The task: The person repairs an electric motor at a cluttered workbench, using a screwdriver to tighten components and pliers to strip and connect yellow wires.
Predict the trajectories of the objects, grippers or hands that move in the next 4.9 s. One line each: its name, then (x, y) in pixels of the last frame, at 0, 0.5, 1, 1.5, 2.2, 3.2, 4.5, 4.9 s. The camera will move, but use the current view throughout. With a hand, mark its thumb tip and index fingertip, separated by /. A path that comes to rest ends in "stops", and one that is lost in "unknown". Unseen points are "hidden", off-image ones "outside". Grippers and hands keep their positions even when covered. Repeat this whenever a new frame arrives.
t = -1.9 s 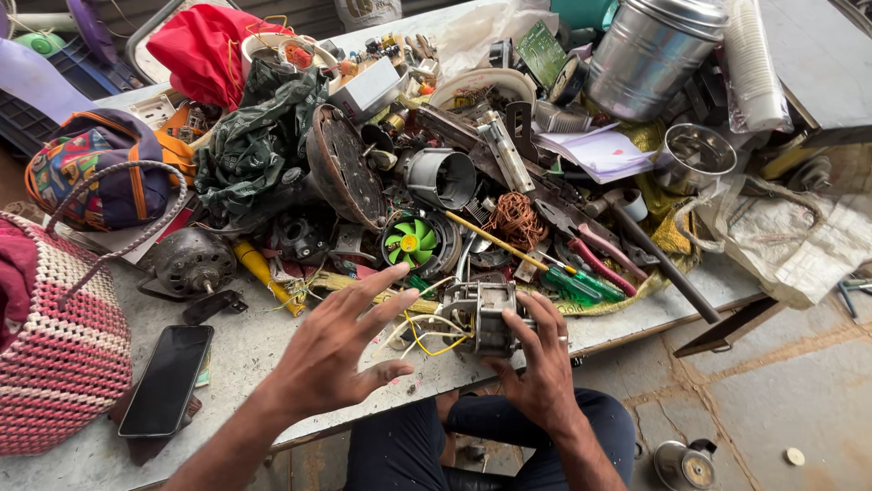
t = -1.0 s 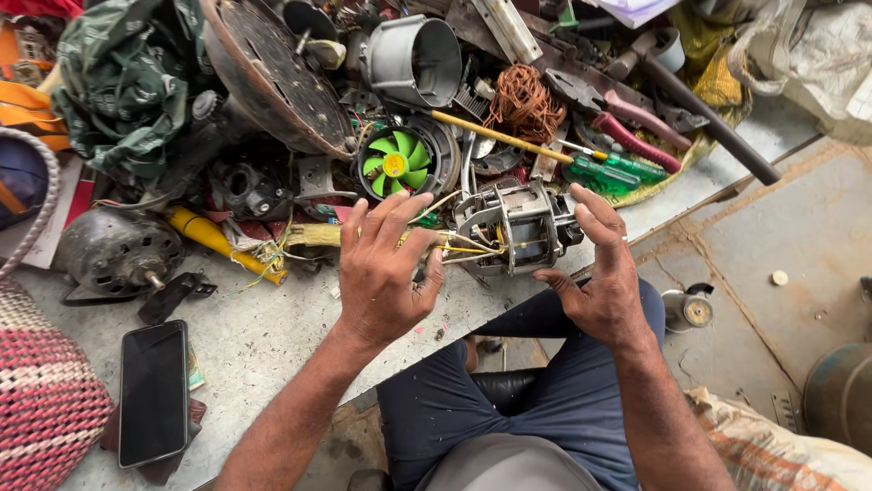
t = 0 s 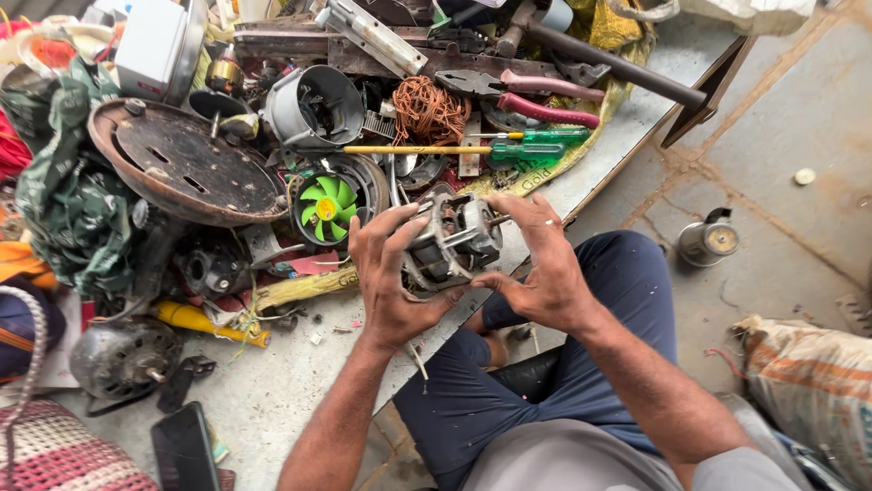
small metal electric motor with yellow and white wires: (452, 241) (438, 237) (440, 239) (435, 240) (438, 253) (440, 238) (469, 249) (435, 249)
left hand: (473, 289)/(423, 222) (466, 277)/(412, 218) (465, 279)/(413, 219) (460, 277)/(407, 217) (467, 292)/(407, 226) (460, 273)/(404, 212) (481, 295)/(441, 236) (464, 292)/(394, 241)
right hand: (475, 287)/(499, 201) (641, 287)/(752, 177) (769, 321)/outside (819, 338)/outside (767, 258)/(848, 205) (481, 256)/(490, 191) (460, 311)/(504, 247) (454, 292)/(478, 210)

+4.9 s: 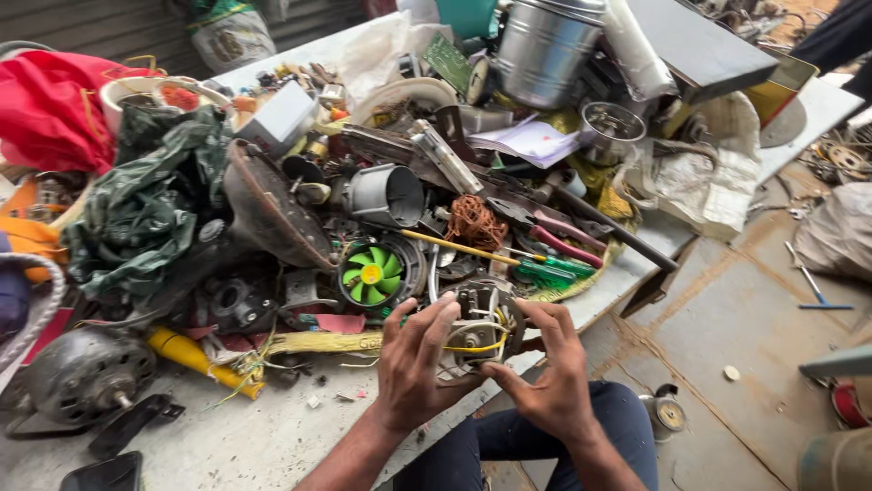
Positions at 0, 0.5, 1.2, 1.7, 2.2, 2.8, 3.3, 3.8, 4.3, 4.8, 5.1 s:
small metal electric motor with yellow and white wires: (477, 325) (484, 321) (467, 335) (473, 337) (461, 332) (457, 332) (456, 330) (448, 315) stops
left hand: (490, 371)/(451, 306) (494, 375)/(485, 335) (479, 382)/(473, 330) (489, 391)/(469, 322) (488, 388)/(456, 301) (480, 379)/(458, 301) (478, 384)/(447, 293) (478, 373)/(422, 277) (459, 349)/(425, 270) (467, 357)/(425, 299) (475, 372)/(408, 271)
right hand: (481, 368)/(520, 300) (495, 374)/(493, 332) (521, 370)/(530, 359) (550, 316)/(550, 316) (504, 358)/(504, 342) (493, 334)/(496, 326) (511, 317)/(520, 313) (457, 379)/(492, 320) (472, 345)/(477, 281) (478, 318)/(478, 244) (481, 307)/(475, 251)

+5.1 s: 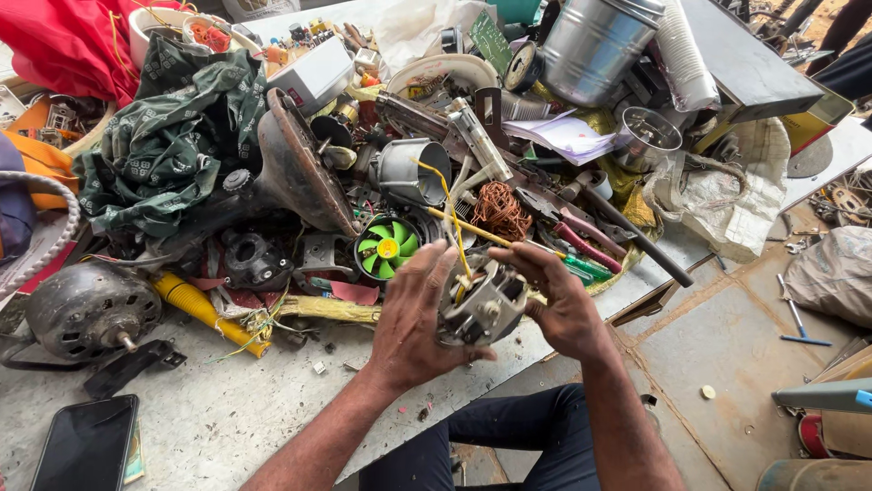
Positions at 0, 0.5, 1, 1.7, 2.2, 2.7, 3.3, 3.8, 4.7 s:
small metal electric motor with yellow and white wires: (484, 300) (476, 321) (476, 318) (495, 314) (494, 295) (489, 302) (490, 297) (500, 302) (500, 302)
long yellow-shaft screwdriver with green handle: (501, 241) (501, 241) (502, 240) (607, 291) (626, 387) (613, 380) (587, 395) (549, 381) (522, 370)
left hand: (497, 364)/(447, 252) (489, 356)/(487, 287) (489, 351)/(493, 296) (495, 350)/(504, 269) (498, 325)/(512, 253) (487, 332)/(519, 263) (509, 330)/(523, 271) (555, 363)/(538, 293) (504, 291)/(508, 295)
right hand: (510, 300)/(513, 242) (517, 323)/(501, 263) (548, 281)/(557, 257) (657, 336)/(661, 311) (674, 442)/(682, 412) (657, 442)/(659, 415) (630, 456)/(616, 435) (602, 465)/(607, 443) (557, 453)/(569, 431)

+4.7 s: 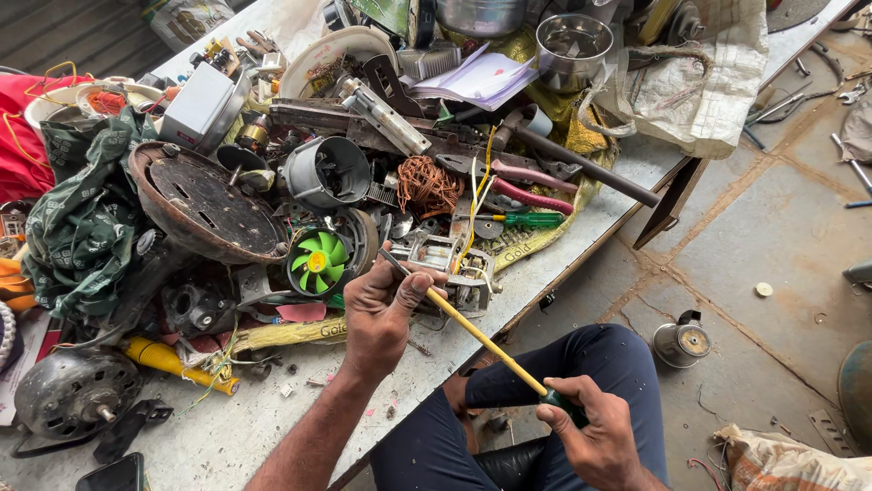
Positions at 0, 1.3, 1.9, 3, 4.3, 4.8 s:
small metal electric motor with yellow and white wires: (450, 277) (452, 296) stops
long yellow-shaft screwdriver with green handle: (484, 340) (567, 399) (568, 391) (556, 399) (573, 396) (579, 391)
left hand: (424, 278)/(434, 279) (485, 335)/(455, 273) (485, 350)/(452, 278) (474, 354)/(453, 281) (473, 351)/(451, 283) (454, 322)/(466, 287)
right hand: (540, 408)/(550, 383) (634, 462)/(625, 419) (643, 459)/(633, 407) (640, 468)/(621, 417) (671, 470)/(645, 417) (675, 458)/(654, 412)

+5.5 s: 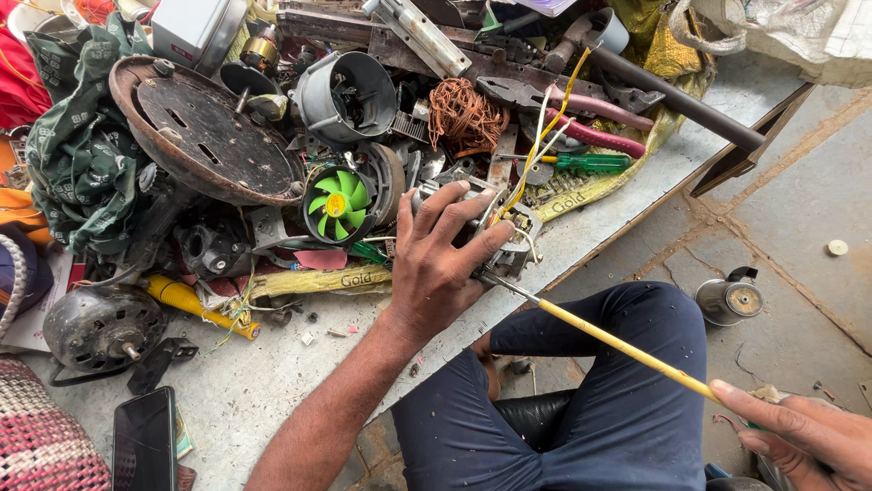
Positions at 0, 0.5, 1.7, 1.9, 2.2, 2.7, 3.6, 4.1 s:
long yellow-shaft screwdriver with green handle: (628, 349) (626, 348) (636, 371) (620, 382) (612, 381) (585, 394) (575, 400) (575, 399)
left hand: (505, 264)/(509, 232) (500, 262)/(505, 233) (481, 198)/(456, 176) (501, 202)/(463, 191) (484, 191)/(466, 173) (483, 198)/(465, 180) (464, 215)/(460, 192) (462, 218)/(456, 196)
right hand: (740, 435)/(719, 384) (736, 433)/(714, 382) (727, 454)/(709, 420) (716, 460)/(695, 421) (699, 463)/(679, 422) (655, 483)/(643, 440) (642, 490)/(638, 449) outside/(631, 448)

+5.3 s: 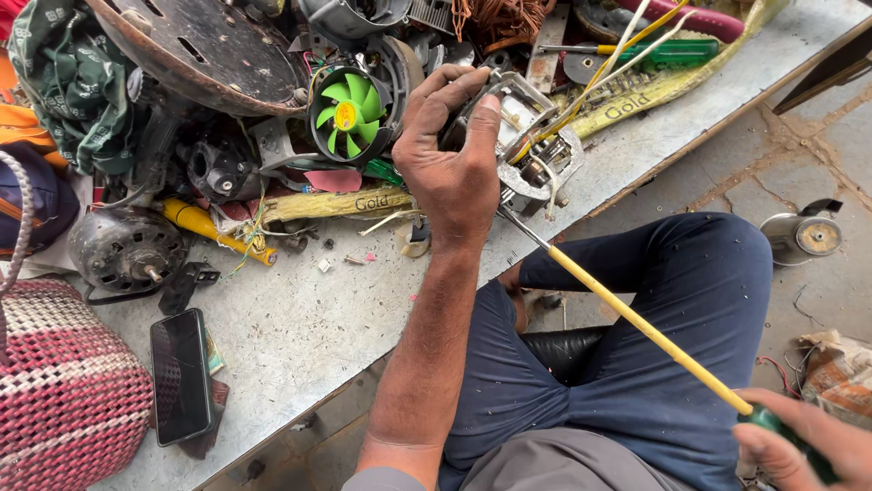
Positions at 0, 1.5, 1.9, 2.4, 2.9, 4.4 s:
small metal electric motor with yellow and white wires: (527, 143) (531, 136) (527, 133) (532, 131) (527, 127) (525, 125)
long yellow-shaft screwdriver with green handle: (661, 338) (672, 334) (674, 321) (688, 283) (680, 269) (695, 278)
left hand: (488, 102)/(484, 74) (491, 94)/(489, 66) (488, 93)/(484, 67) (487, 85)/(487, 68) (469, 90)/(489, 66) (472, 90)/(491, 59)
right hand: (734, 426)/(738, 401) (748, 430)/(765, 406) (777, 404)/(797, 398) (780, 351)/(805, 326) (767, 327)/(766, 308) (618, 286)/(632, 264)

